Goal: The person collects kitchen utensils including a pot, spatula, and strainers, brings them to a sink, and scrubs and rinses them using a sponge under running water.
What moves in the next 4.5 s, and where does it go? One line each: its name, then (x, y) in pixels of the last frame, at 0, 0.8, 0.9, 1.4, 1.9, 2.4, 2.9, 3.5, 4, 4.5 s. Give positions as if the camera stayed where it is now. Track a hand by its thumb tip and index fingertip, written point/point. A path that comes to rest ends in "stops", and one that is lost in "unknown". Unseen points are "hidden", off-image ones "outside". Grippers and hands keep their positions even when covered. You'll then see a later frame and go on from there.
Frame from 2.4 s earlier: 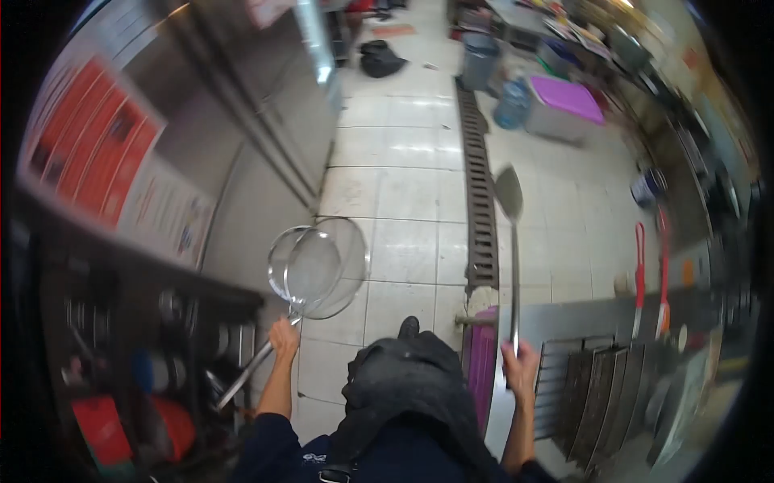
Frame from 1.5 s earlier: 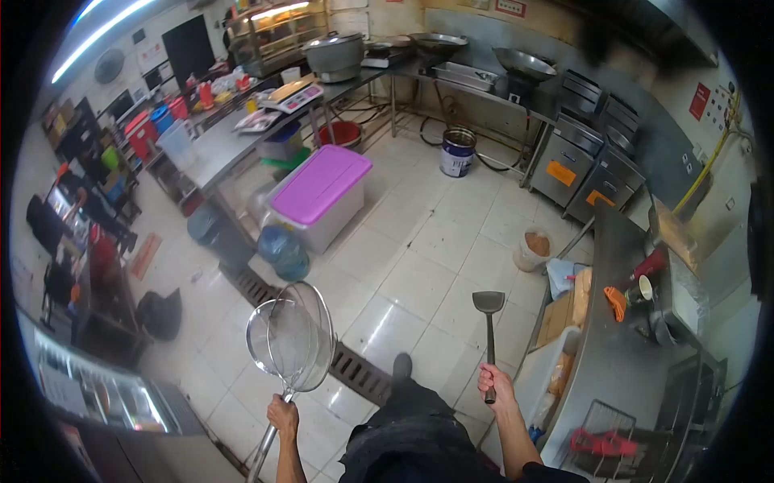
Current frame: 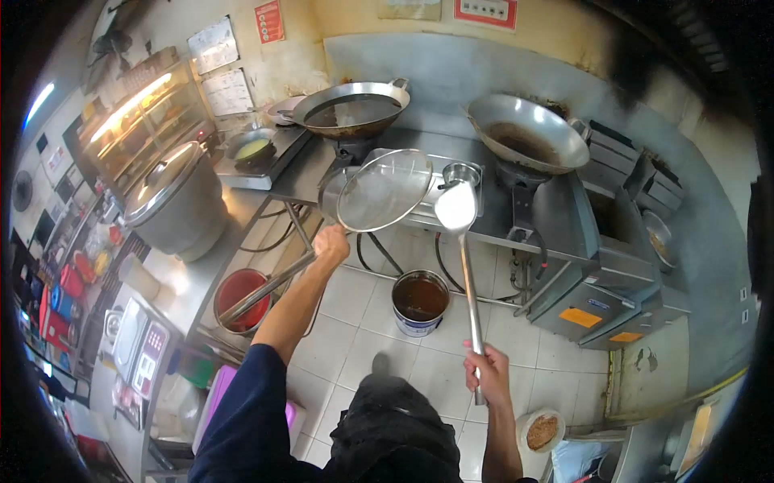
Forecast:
pair of wire mesh strainers: (377, 196) (405, 171) (404, 171) (404, 173) (404, 173) hidden hidden hidden hidden hidden
long metal wok spatula: (468, 278) (420, 190) (419, 189) (421, 194) (421, 194) hidden hidden hidden hidden hidden
left hand: (340, 235)/(338, 234) (378, 184)/(376, 187) (378, 185)/(375, 187) (352, 182)/(347, 173) (249, 213)/(262, 207) (405, 390)/(410, 408) outside unknown
right hand: (470, 354)/(466, 346) (421, 212)/(428, 205) (421, 211)/(428, 204) (428, 195)/(440, 196) (421, 440)/(430, 449) outside outside unknown

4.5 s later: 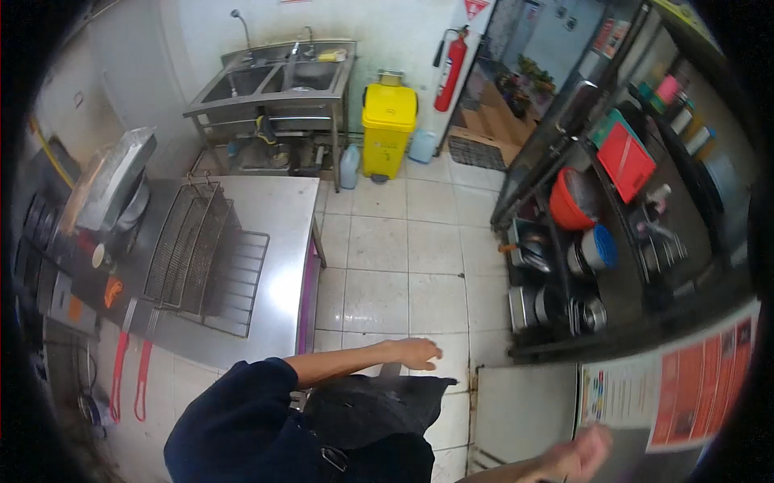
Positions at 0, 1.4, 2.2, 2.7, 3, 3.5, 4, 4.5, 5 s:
slotted metal turner: hidden (317, 94) (317, 94) (317, 94) (307, 96) (297, 84) (300, 66) (300, 62) (300, 69)
yellow-green sponge: hidden (389, 73) (389, 73) (392, 76) (399, 73) (373, 49) (303, 70) (312, 77) (306, 70)
left hand: (432, 369)/(438, 358) (318, 87)/(319, 91) (305, 100)/(309, 103) (302, 109)/(306, 113) (301, 103)/(303, 104) (298, 91)/(299, 95) (303, 72)/(304, 76) (301, 69)/(304, 71) (300, 76)/(299, 79)
right hand: (577, 427)/(574, 429) outside (399, 85)/(403, 86) (396, 80)/(401, 81) (402, 75)/(406, 78) (380, 51)/(380, 53) (307, 79)/(303, 75) (306, 83)/(310, 87) (303, 78)/(303, 78)

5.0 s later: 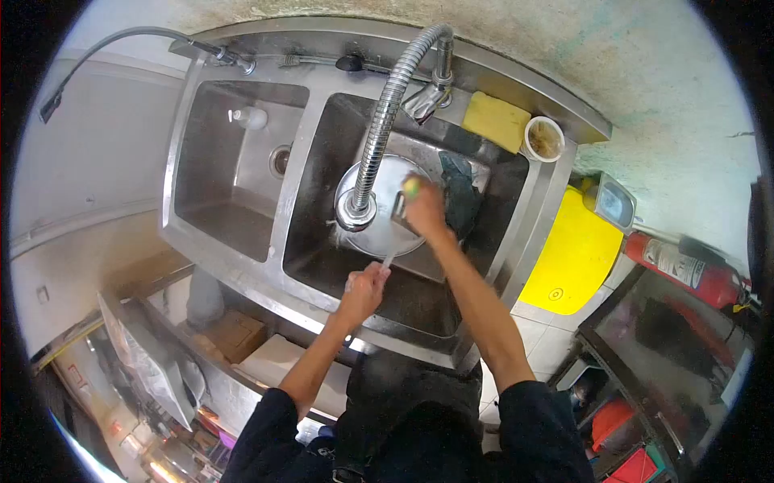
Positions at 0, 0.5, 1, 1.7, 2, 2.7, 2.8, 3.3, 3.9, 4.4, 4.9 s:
slotted metal turner: (385, 266) (393, 262) (389, 257) (395, 247) (398, 236) (404, 228) (400, 227) (405, 246) (405, 233) (403, 239) (401, 243)
yellow-green sponge: (412, 188) (409, 176) (395, 178) (411, 166) (431, 185) (408, 231) (405, 261) (437, 251) (457, 172) (432, 198) (461, 174)
left hand: (386, 269)/(382, 272) (394, 268)/(389, 274) (395, 254)/(388, 261) (401, 250)/(394, 262) (400, 234)/(397, 250) (387, 169)/(395, 169) (375, 161)/(382, 160) (395, 198)/(405, 204) (406, 225)/(408, 243) (401, 224)/(403, 241) (402, 234)/(398, 251)
right hand: (401, 195)/(401, 184) (398, 176)/(412, 181) (396, 184)/(397, 176) (409, 173)/(410, 170) (429, 168)/(416, 175) (397, 235)/(400, 240) (402, 267)/(398, 265) (432, 247)/(440, 241) (437, 147)/(418, 156) (438, 175)/(417, 173) (457, 158)/(454, 181)

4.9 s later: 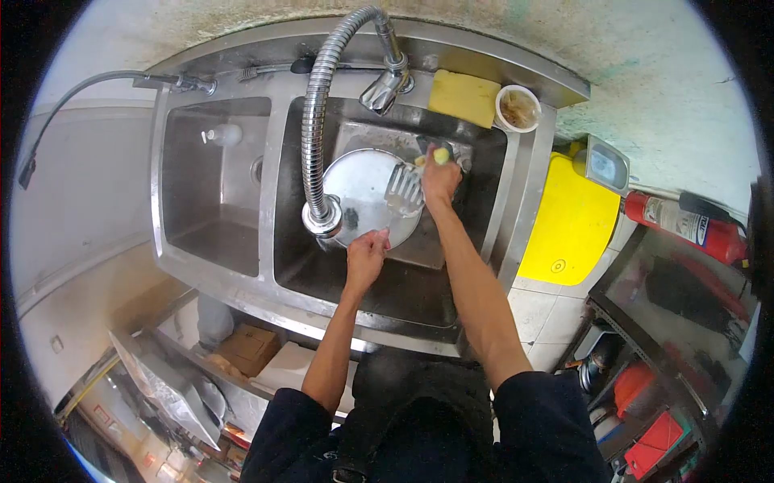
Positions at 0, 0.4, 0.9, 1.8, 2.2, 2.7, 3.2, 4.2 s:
slotted metal turner: (382, 239) (354, 252) (341, 238) (345, 230) (318, 228) (288, 242) (279, 245) (387, 230)
yellow-green sponge: (437, 158) (441, 192) (457, 161) (434, 160) (437, 133) (458, 91) stops
left hand: (384, 230)/(384, 247) (341, 207)/(350, 218) (334, 213)/(351, 214) (332, 218)/(345, 212) (319, 220)/(326, 207) (276, 233)/(290, 220) (268, 241)/(282, 226) (314, 212)/(325, 206)
right hand: (430, 142)/(431, 166) (444, 193)/(440, 185) (510, 187)/(508, 177) (439, 158)/(442, 153) (454, 144)/(460, 135) (323, 225)/(328, 218) (335, 225)/(343, 222) (410, 250)/(423, 245)

